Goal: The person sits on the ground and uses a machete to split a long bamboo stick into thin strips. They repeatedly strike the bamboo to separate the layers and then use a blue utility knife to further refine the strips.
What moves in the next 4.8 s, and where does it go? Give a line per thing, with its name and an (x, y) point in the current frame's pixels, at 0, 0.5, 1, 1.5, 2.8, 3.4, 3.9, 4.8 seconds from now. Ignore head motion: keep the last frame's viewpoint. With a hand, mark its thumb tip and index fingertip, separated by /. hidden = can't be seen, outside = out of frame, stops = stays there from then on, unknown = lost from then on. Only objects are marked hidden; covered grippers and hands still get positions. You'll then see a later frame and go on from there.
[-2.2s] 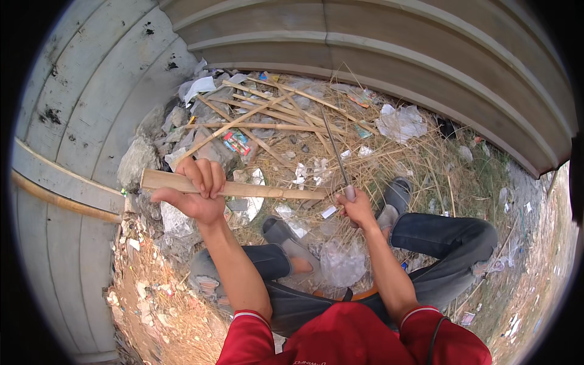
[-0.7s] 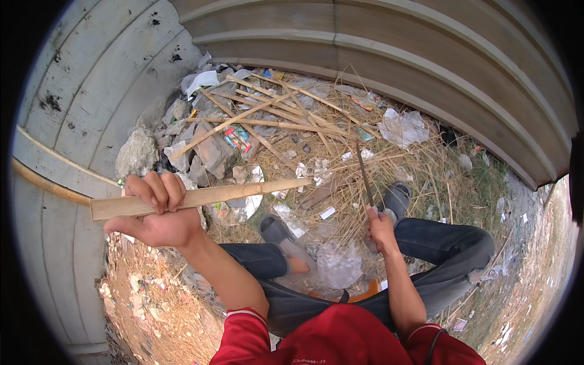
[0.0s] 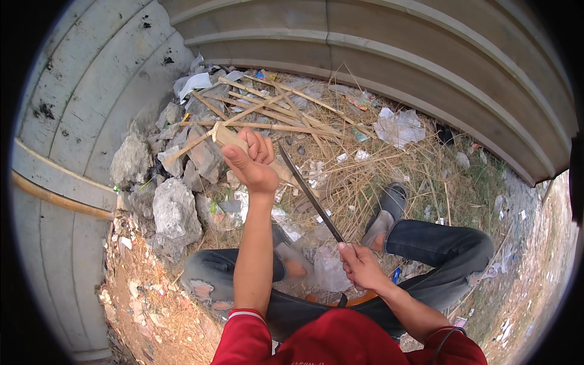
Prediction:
long flat bamboo strip: (274, 164) (276, 168) (278, 163) (279, 164) (283, 172) (265, 180) (223, 183) (191, 210)
machete: (316, 203) (336, 217) (325, 208) (335, 213) (299, 194) (328, 226) (468, 142) (438, 244)
left hand: (217, 152)/(251, 154) (212, 136)/(245, 144) (212, 135)/(244, 142) (212, 133)/(247, 142) (215, 148)/(252, 152) (174, 161)/(212, 159) (87, 241)/(117, 217) (87, 325)/(99, 301)
right hand: (340, 245)/(343, 263) (351, 239)/(353, 256) (342, 241)/(343, 260) (342, 245)/(341, 261) (311, 243)/(319, 250) (329, 245)/(331, 259) (468, 201)/(468, 211) (402, 258)/(411, 255)

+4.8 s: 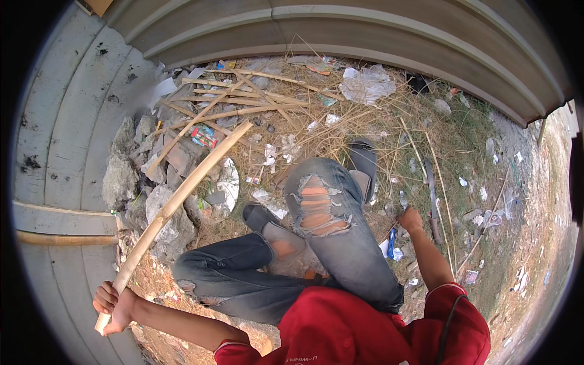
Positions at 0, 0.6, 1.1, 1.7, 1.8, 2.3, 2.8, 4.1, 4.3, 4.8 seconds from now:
long flat bamboo strip: (172, 206) (191, 228) (223, 223) (355, 200) (360, 206) (348, 207) (286, 230) (273, 191) stops
blue utility knife: (391, 243) (386, 225) (370, 181) (409, 172) (418, 173) (340, 222) (335, 164) (274, 186) (275, 191) (265, 196)
left hand: (102, 335)/(107, 309) (143, 335)/(147, 318) (169, 341)/(173, 331) (266, 291)/(300, 237) (330, 271)/(356, 237) (341, 240)/(319, 213) (283, 243)/(293, 241) (272, 200)/(274, 189) (276, 200)/(275, 188) (277, 202)/(278, 190)
right hand: (397, 218)/(407, 213) (391, 219)/(393, 216) (432, 125)/(431, 114) (437, 120)/(432, 121) (445, 123)/(440, 124) (376, 156)/(360, 154) (386, 109)/(392, 109) (283, 189)/(288, 189) (282, 198)/(292, 196) (281, 197)/(293, 190)

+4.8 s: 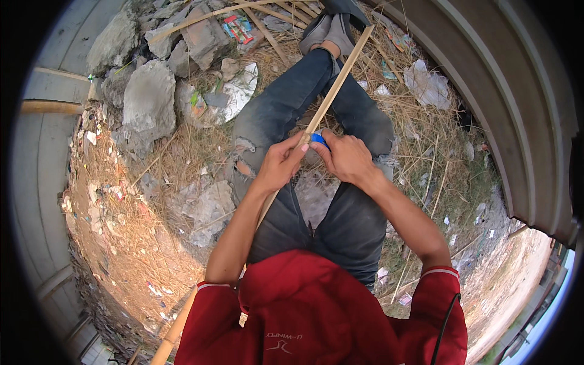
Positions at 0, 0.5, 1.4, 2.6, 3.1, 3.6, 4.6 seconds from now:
long flat bamboo strip: (308, 133) (292, 142) (308, 147) (303, 150) (304, 167) (302, 157) (304, 165)
blue utility knife: (318, 141) (318, 148) (318, 161) (310, 165) (314, 162) (318, 160) (390, 99)
left hand: (307, 147)/(309, 132) (271, 166)/(291, 163) (297, 162)/(307, 150) (297, 166)/(302, 151) (289, 193)/(295, 174) (301, 171)/(300, 153) (294, 190)/(298, 170)
right hand: (315, 144)/(327, 143) (476, 90)/(470, 102) (313, 168)/(326, 157) (305, 171)/(318, 165) (464, 83)/(464, 97) (314, 165)/(325, 157) (382, 98)/(391, 104)

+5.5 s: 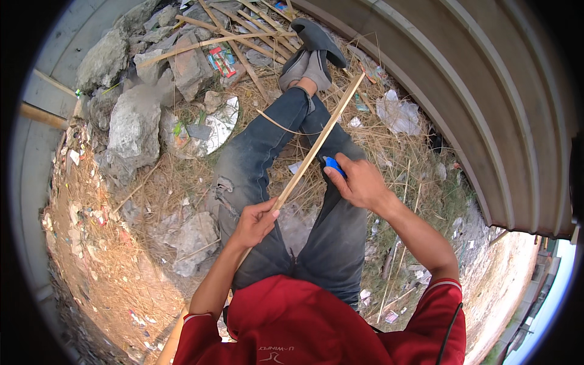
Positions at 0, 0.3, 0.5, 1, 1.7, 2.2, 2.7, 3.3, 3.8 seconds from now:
long flat bamboo strip: (285, 194) (283, 196) (283, 193) (282, 211) (279, 198) (280, 189) (285, 218) (283, 204) (285, 207)
blue utility knife: (334, 166) (315, 173) (320, 160) (419, 81) (297, 200) (302, 177) (440, 90) (386, 88) (430, 85)
thin bamboo sliver: hidden hidden hidden hidden hidden hidden (392, 94) (360, 83) (413, 77)
left hand: (277, 213)/(282, 198) (278, 212)/(283, 196) (279, 209)/(283, 194) (271, 231)/(276, 214) (277, 216)/(276, 196) (280, 207)/(277, 187) (276, 232)/(276, 209) (278, 223)/(276, 204) (280, 225)/(278, 205)
right hand: (328, 171)/(339, 167) (310, 180)/(322, 176) (317, 163)/(328, 159) (417, 76)/(417, 87) (294, 208)/(307, 198) (300, 180)/(314, 173) (435, 85)/(436, 98) (364, 91)/(372, 86) (414, 83)/(420, 80)

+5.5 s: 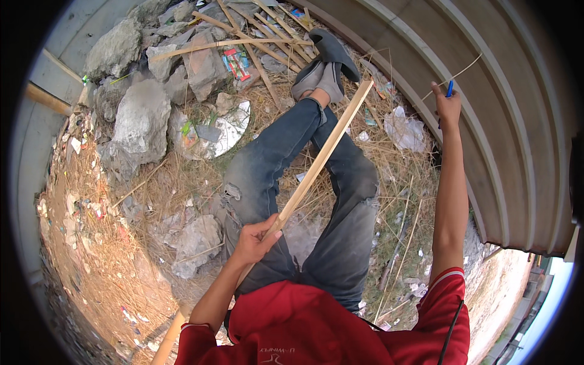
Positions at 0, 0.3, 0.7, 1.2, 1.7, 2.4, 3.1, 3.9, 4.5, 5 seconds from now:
long flat bamboo strip: (286, 213) (285, 214) (287, 212) (292, 208) (283, 223) (291, 196) (286, 193) (288, 200) (287, 208) (288, 194)
blue utility knife: (450, 89) (335, 182) (310, 205) (361, 125) (406, 113) (364, 162) (332, 150) (335, 166) (368, 132) (306, 196)
left hand: (279, 236)/(279, 218) (284, 227)/(282, 206) (286, 225)/(282, 208) (289, 229)/(285, 213) (278, 240)/(276, 220) (305, 194)/(301, 172) (297, 193)/(291, 177) (295, 204)/(290, 187) (286, 227)/(281, 206) (288, 213)/(281, 194)
right hand: (433, 85)/(442, 93) (330, 188)/(339, 186) (308, 210)/(322, 205) (358, 128)/(367, 130) (393, 104)/(387, 113) (374, 143)/(348, 158) (327, 153)/(343, 152) (319, 169)/(318, 172) (359, 133)/(355, 145) (300, 201)/(309, 198)

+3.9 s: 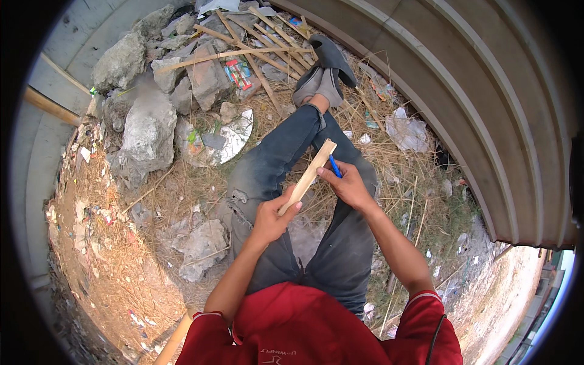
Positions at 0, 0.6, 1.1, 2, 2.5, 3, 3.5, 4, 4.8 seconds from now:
long flat bamboo strip: (290, 202) (290, 209) (291, 195) (271, 212) (290, 208) (275, 253) (295, 210) (291, 241) (266, 247)
blue utility knife: (335, 167) (366, 132) (307, 197) (368, 142) (328, 171) (437, 117) (336, 192) (375, 141) (425, 114)
left hand: (298, 206)/(293, 190) (288, 227)/(284, 208) (290, 214)/(283, 196) (271, 234)/(264, 215) (289, 233)/(283, 215) (272, 271)/(269, 254) (289, 226)/(296, 215) (284, 254)/(290, 245) (258, 264)/(263, 254)
right hand: (319, 170)/(319, 174) (356, 134)/(354, 147) (301, 202)/(311, 200) (364, 144)/(369, 151) (325, 177)/(336, 175) (435, 116)/(430, 128) (330, 197)/(340, 197) (370, 141)/(377, 150) (423, 114)/(420, 132)

